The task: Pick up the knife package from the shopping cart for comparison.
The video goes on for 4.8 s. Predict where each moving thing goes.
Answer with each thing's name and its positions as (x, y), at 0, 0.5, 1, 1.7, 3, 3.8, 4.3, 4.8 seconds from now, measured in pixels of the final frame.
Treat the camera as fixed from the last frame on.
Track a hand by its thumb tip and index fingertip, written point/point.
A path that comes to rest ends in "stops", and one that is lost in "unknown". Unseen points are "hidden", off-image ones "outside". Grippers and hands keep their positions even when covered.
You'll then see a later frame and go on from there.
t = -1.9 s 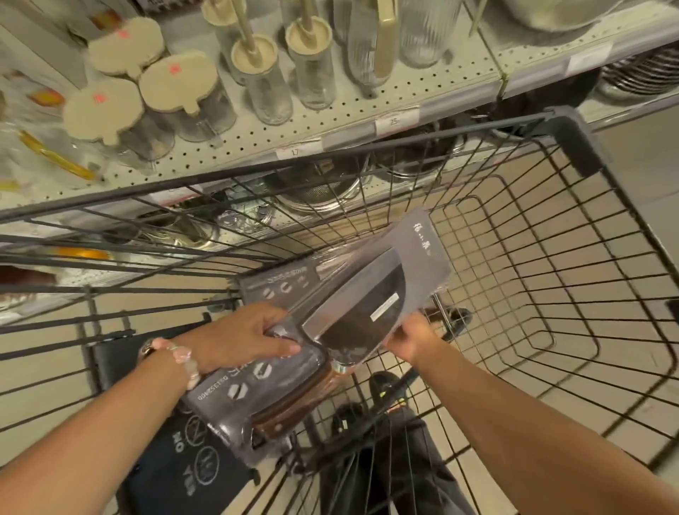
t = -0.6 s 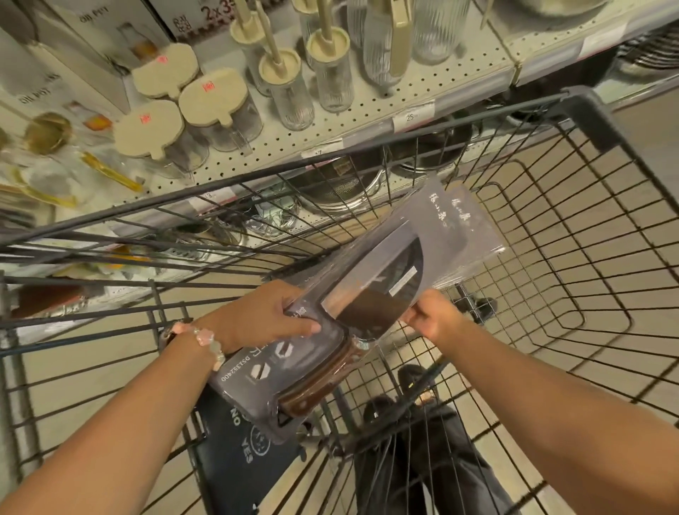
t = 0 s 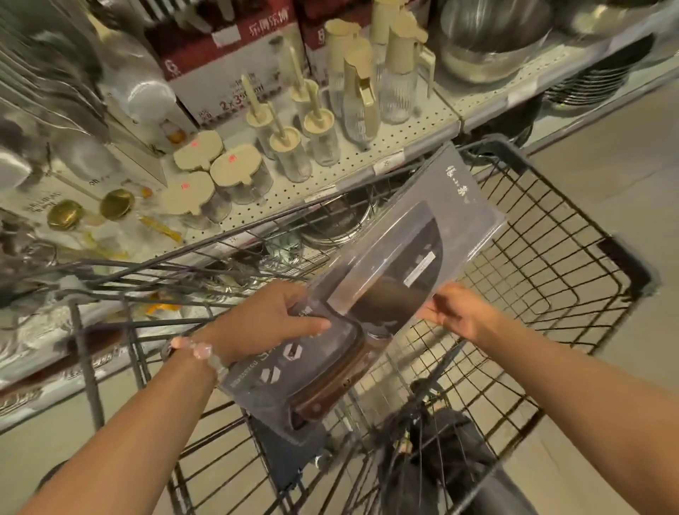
packaged cleaver with wooden handle: (355, 303) (356, 273) hidden hidden hidden hidden hidden hidden
packaged cleaver with wooden handle: (387, 297) (438, 279) (636, 299) hidden hidden hidden hidden hidden
left hand: (336, 323)/(320, 325) (316, 323)/(312, 322) unknown
right hand: (430, 290)/(428, 290) (463, 246)/(459, 249) outside unknown

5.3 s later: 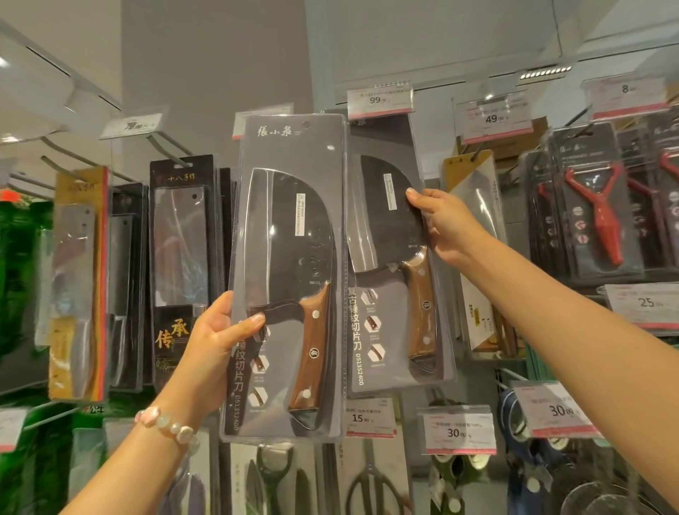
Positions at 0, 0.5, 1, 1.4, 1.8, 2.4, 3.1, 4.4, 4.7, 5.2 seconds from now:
packaged cleaver with wooden handle: (286, 278) (290, 278) (297, 279) (299, 278) (310, 293) (366, 299) (390, 270) (381, 254) (391, 252) (396, 253)
left hand: (269, 318)/(270, 301) (274, 315)/(274, 297) (278, 319)/(280, 302) (280, 319)/(283, 299) (293, 331)/(295, 307) (347, 330)/(347, 310) (374, 301)/(372, 283) (369, 280)/(360, 266) (373, 282)/(370, 269) (358, 255)/(342, 238)
right hand: (403, 191)/(403, 196) (411, 184)/(406, 190) (403, 207)/(399, 209) (398, 219)/(402, 217) (400, 226)/(410, 224) (381, 289)/(390, 260) (399, 260)/(408, 228) (393, 235)/(405, 206) (401, 239)/(404, 217) (405, 237)/(409, 209)

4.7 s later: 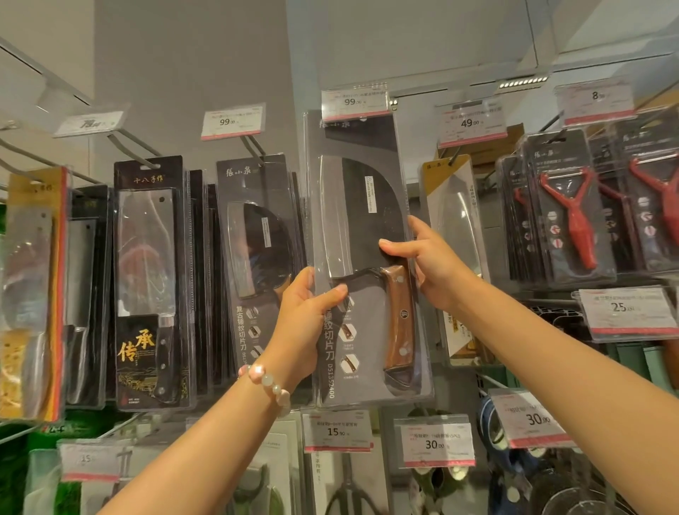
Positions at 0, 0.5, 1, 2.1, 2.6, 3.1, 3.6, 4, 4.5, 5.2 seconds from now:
packaged cleaver with wooden handle: (366, 258) (372, 259) (370, 259) (378, 258) (398, 256) (401, 263) (384, 267) (374, 267) (370, 264) (365, 261)
left hand: (347, 288)/(345, 275) (332, 261)/(316, 243) (331, 133)/(333, 133) (323, 90)/(332, 104) (321, 90)/(333, 103) (325, 117)/(338, 123) (323, 144)/(326, 157) (366, 268)/(318, 259) (365, 277)/(325, 260) (357, 284)/(323, 264)
right hand: (377, 244)/(380, 222) (380, 242)/(385, 213) (376, 248)/(382, 218) (385, 240)/(384, 214) (399, 228)/(391, 210) (399, 232)/(391, 222) (385, 251)/(385, 230) (377, 254)/(388, 232) (375, 263)/(387, 232) (375, 272)/(389, 265)

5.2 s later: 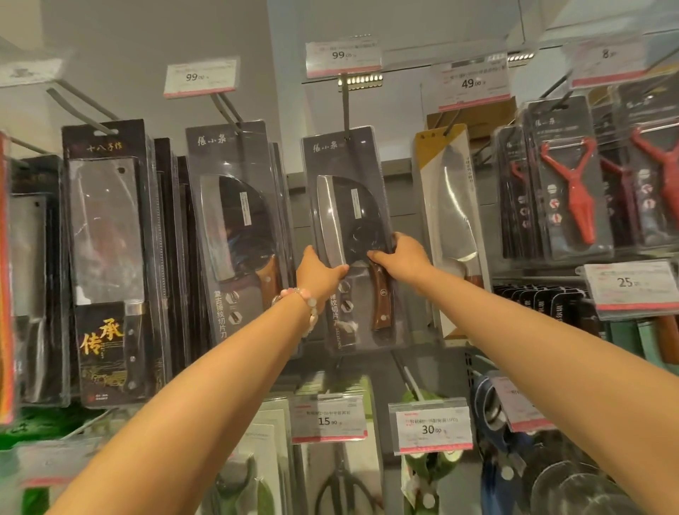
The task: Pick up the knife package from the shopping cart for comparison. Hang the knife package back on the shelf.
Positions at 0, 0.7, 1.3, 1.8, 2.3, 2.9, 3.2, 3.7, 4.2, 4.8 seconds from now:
left hand: (346, 264)/(309, 243) (408, 262)/(413, 294) unknown
right hand: (365, 251)/(380, 244) (459, 277)/(452, 281) unknown

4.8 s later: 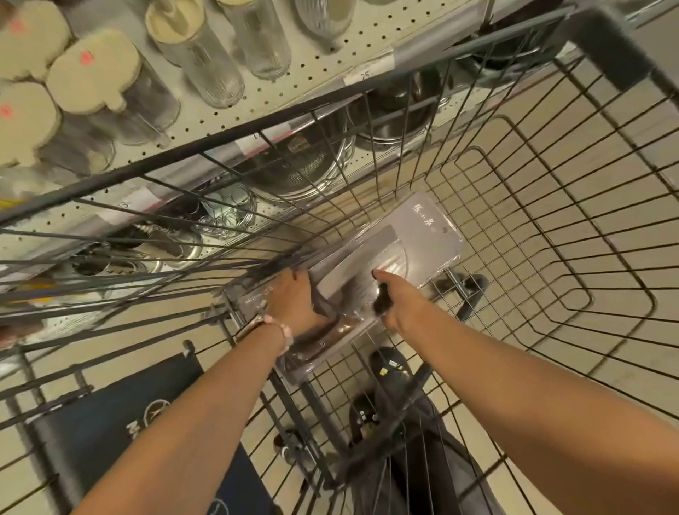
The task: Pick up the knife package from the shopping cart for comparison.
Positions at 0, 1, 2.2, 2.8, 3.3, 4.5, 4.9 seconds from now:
packaged cleaver with wooden handle: (361, 285) (369, 287) (393, 290) (412, 294) (439, 356) hidden hidden
packaged cleaver with wooden handle: (329, 271) (339, 274) (356, 268) (356, 267) (341, 320) hidden hidden
left hand: (334, 320)/(305, 271) (339, 311)/(313, 245) (349, 259)/(350, 274) (375, 273)/(339, 285) (380, 308)/(324, 328) unknown
right hand: (365, 274)/(371, 285) (373, 277)/(376, 280) (415, 291)/(397, 274) (447, 291)/(414, 263) (530, 363)/(453, 296) unknown

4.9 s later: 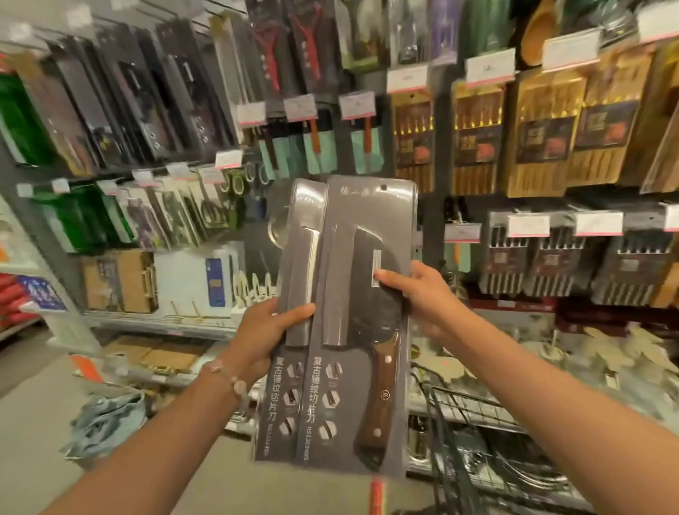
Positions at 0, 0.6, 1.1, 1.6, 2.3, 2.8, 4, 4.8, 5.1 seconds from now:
packaged cleaver with wooden handle: (361, 324) (149, 269) (155, 190) (178, 151) (201, 108) (192, 98) (187, 99) (195, 97) (200, 94)
packaged cleaver with wooden handle: (297, 321) (94, 274) (110, 193) (135, 154) (127, 115) (123, 105) (122, 103) (129, 107) (133, 110)
left hand: (319, 310)/(312, 303) (98, 247)/(100, 252) (113, 175)/(116, 179) (130, 135)/(135, 141) (115, 95)/(121, 102) (109, 83)/(115, 91) (107, 80)/(113, 90) (112, 83)/(121, 93) (116, 87)/(125, 97)
right hand: (374, 274)/(382, 273) (142, 204)/(166, 204) (148, 157)/(158, 148) (168, 116)/(171, 113) (179, 74)/(181, 70) (173, 68)/(176, 61) (163, 67)/(171, 62) (176, 75)/(191, 65) (184, 74)/(202, 64)

